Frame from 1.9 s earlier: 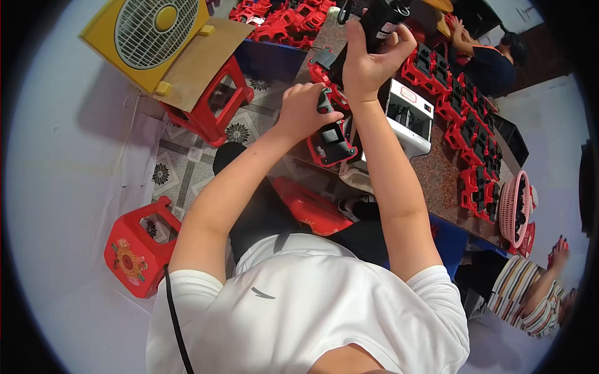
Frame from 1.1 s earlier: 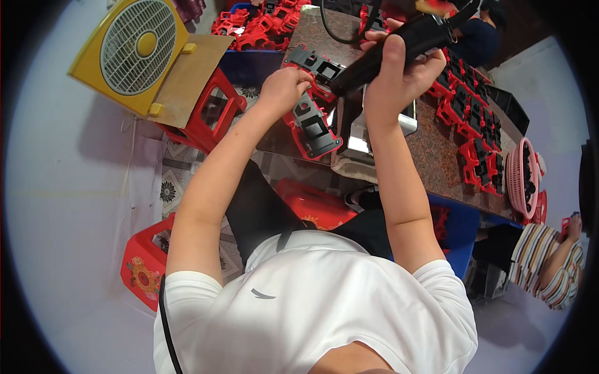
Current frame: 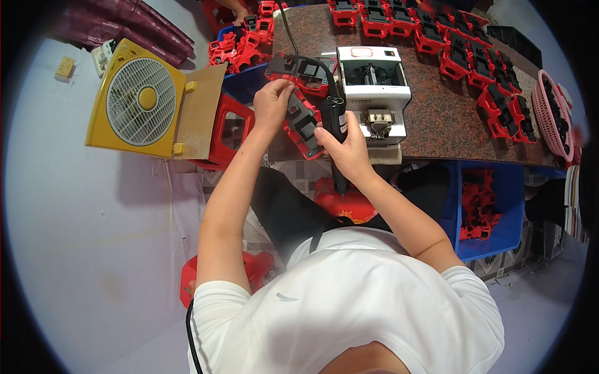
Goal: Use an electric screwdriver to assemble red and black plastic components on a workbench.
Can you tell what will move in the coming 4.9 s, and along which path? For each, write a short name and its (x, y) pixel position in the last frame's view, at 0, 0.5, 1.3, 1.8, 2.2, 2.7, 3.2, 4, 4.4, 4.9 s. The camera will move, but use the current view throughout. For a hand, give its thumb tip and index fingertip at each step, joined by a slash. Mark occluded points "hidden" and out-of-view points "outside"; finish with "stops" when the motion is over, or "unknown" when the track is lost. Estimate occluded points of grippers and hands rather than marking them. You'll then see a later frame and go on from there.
black electric screwdriver: (336, 138) (343, 139) (430, 133) (425, 133) (422, 136) (422, 141) (415, 155) (350, 175) (361, 155) (448, 99)
red and black plastic assembly: (302, 124) (305, 125) (299, 127) (297, 128) (299, 127) (302, 126) (305, 126) (288, 130) (288, 130) (301, 125)
left hand: (291, 85)/(290, 83) (302, 78)/(302, 76) (299, 93)/(293, 89) (293, 85)/(282, 74) (280, 123)/(271, 121) (295, 117)/(279, 117) (299, 119)/(295, 116) (349, 161)/(353, 141) (377, 145)/(370, 121) (287, 115)/(269, 111)
right hand: (318, 129)/(328, 121) (326, 135)/(337, 123) (433, 119)/(430, 110) (423, 114)/(426, 95) (425, 117)/(433, 104) (417, 120)/(436, 105) (401, 144)/(410, 136) (341, 169)/(335, 141) (350, 189)/(352, 138) (442, 92)/(444, 64)

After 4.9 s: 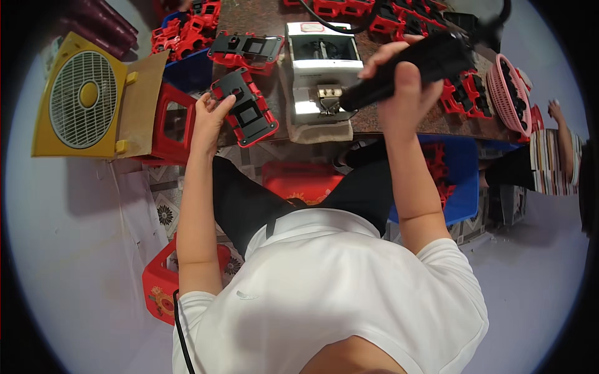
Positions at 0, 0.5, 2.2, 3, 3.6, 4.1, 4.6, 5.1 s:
black electric screwdriver: (407, 70) (377, 70) (229, 13) (351, 43) (362, 70) (294, 35) (190, 31) (184, 36)
left hand: (229, 97)/(210, 95) (238, 95)/(226, 92) (247, 98)/(236, 84) (243, 96)/(235, 85) (244, 97)/(235, 87) (245, 96)/(234, 85) (249, 97)/(235, 84) (251, 97)/(235, 83)
right hand: (401, 62)/(403, 36) (356, 80)/(370, 42) outside (328, 47)/(339, 27) (345, 80)/(353, 46) outside (173, 11)/(188, 3) (162, 20)/(176, 8)

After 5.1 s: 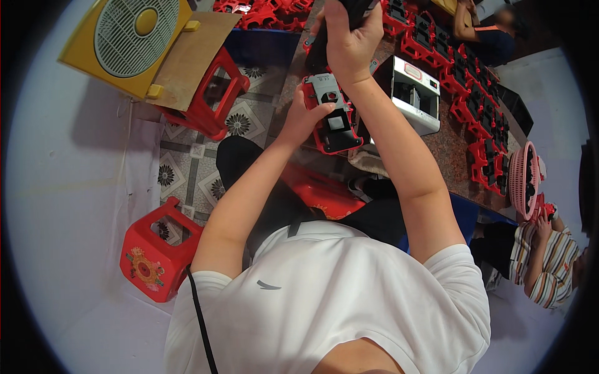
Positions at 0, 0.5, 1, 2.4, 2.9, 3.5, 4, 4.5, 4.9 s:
black electric screwdriver: (337, 23) (355, 25) (479, 150) (430, 179) (442, 182) (419, 134) hidden hidden hidden
red and black plastic assembly: (331, 112) (331, 110) (330, 108) (330, 108) (330, 108) (480, 234) (471, 266) hidden hidden
red and black plastic assembly: (331, 54) (335, 57) (338, 60) (264, 186) (284, 119) (496, 61) (475, 244) hidden hidden
left hand: (333, 105)/(316, 82) (331, 101)/(315, 80) (332, 42)/(308, 36) (257, 144)/(269, 142) (303, 77)/(312, 94) (451, 155)/(443, 169) (492, 211)/(494, 202) (481, 183)/(489, 178) (486, 180)/(496, 175)
right hand: outside outside (503, 174)/(492, 124) (439, 186)/(425, 147) (450, 180)/(442, 153) (409, 156)/(408, 131) (398, 204)/(403, 167) (412, 174)/(412, 149) (406, 171)/(416, 148)

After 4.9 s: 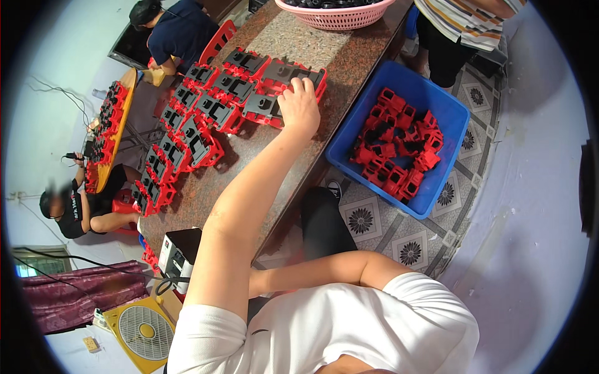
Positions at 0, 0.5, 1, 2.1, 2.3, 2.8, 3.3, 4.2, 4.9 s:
black electric screwdriver: hidden hidden (196, 295) (170, 305) (171, 303) (171, 299) (166, 311) (155, 334) (160, 328)
red and black plastic assembly: (270, 108) (256, 109) (147, 334) (195, 301) (195, 293) (198, 295) (197, 298) stops
red and black plastic assembly: (293, 78) (302, 85) (134, 330) (173, 277) stops
left hand: (310, 101)/(304, 79) (317, 111)/(303, 97) (157, 334)/(144, 335) (183, 303)/(179, 306) (182, 297)/(186, 295) (188, 297)/(190, 292) stops
right hand: (222, 299)/(208, 285) (217, 309)/(207, 288) (198, 310)/(191, 293) (169, 313)/(159, 291) (169, 311)/(159, 289) (167, 307)/(160, 284) (150, 312)/(147, 296) (149, 340)/(146, 322) (152, 331)/(147, 316)

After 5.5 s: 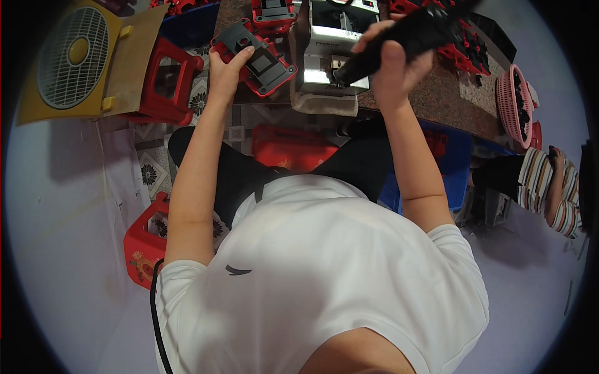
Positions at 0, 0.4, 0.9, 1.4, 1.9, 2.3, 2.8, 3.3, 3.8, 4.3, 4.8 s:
black electric screwdriver: (398, 45) (413, 42) (394, 55) (345, 34) (329, 48) (323, 44) (296, 34) (265, 30) (268, 18) (401, 51) (366, 24)
right hand: (386, 41)/(389, 19) (411, 43)/(411, 11) (371, 57)/(385, 23) (365, 30)/outside (314, 72)/(319, 8) (306, 67)/(315, 4) (268, 71)/(272, 6) (218, 97)/(229, 21) (221, 72)/(240, 18) (383, 53)/(397, 20) outside

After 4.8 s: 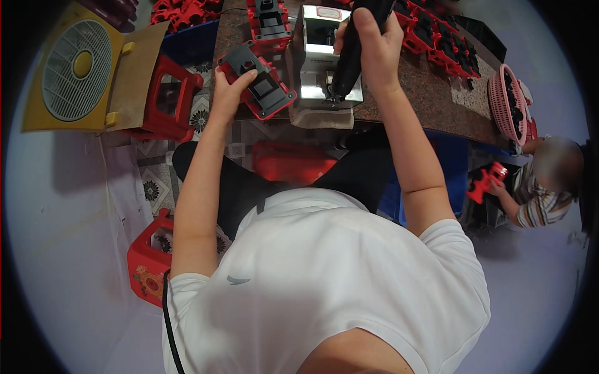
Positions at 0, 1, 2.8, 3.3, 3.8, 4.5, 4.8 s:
black electric screwdriver: (358, 42) outside (388, 58) (249, 2) (222, 2) outside outside
right hand: (363, 5)/(360, 2) outside (375, 48)/(379, 30) outside outside outside outside

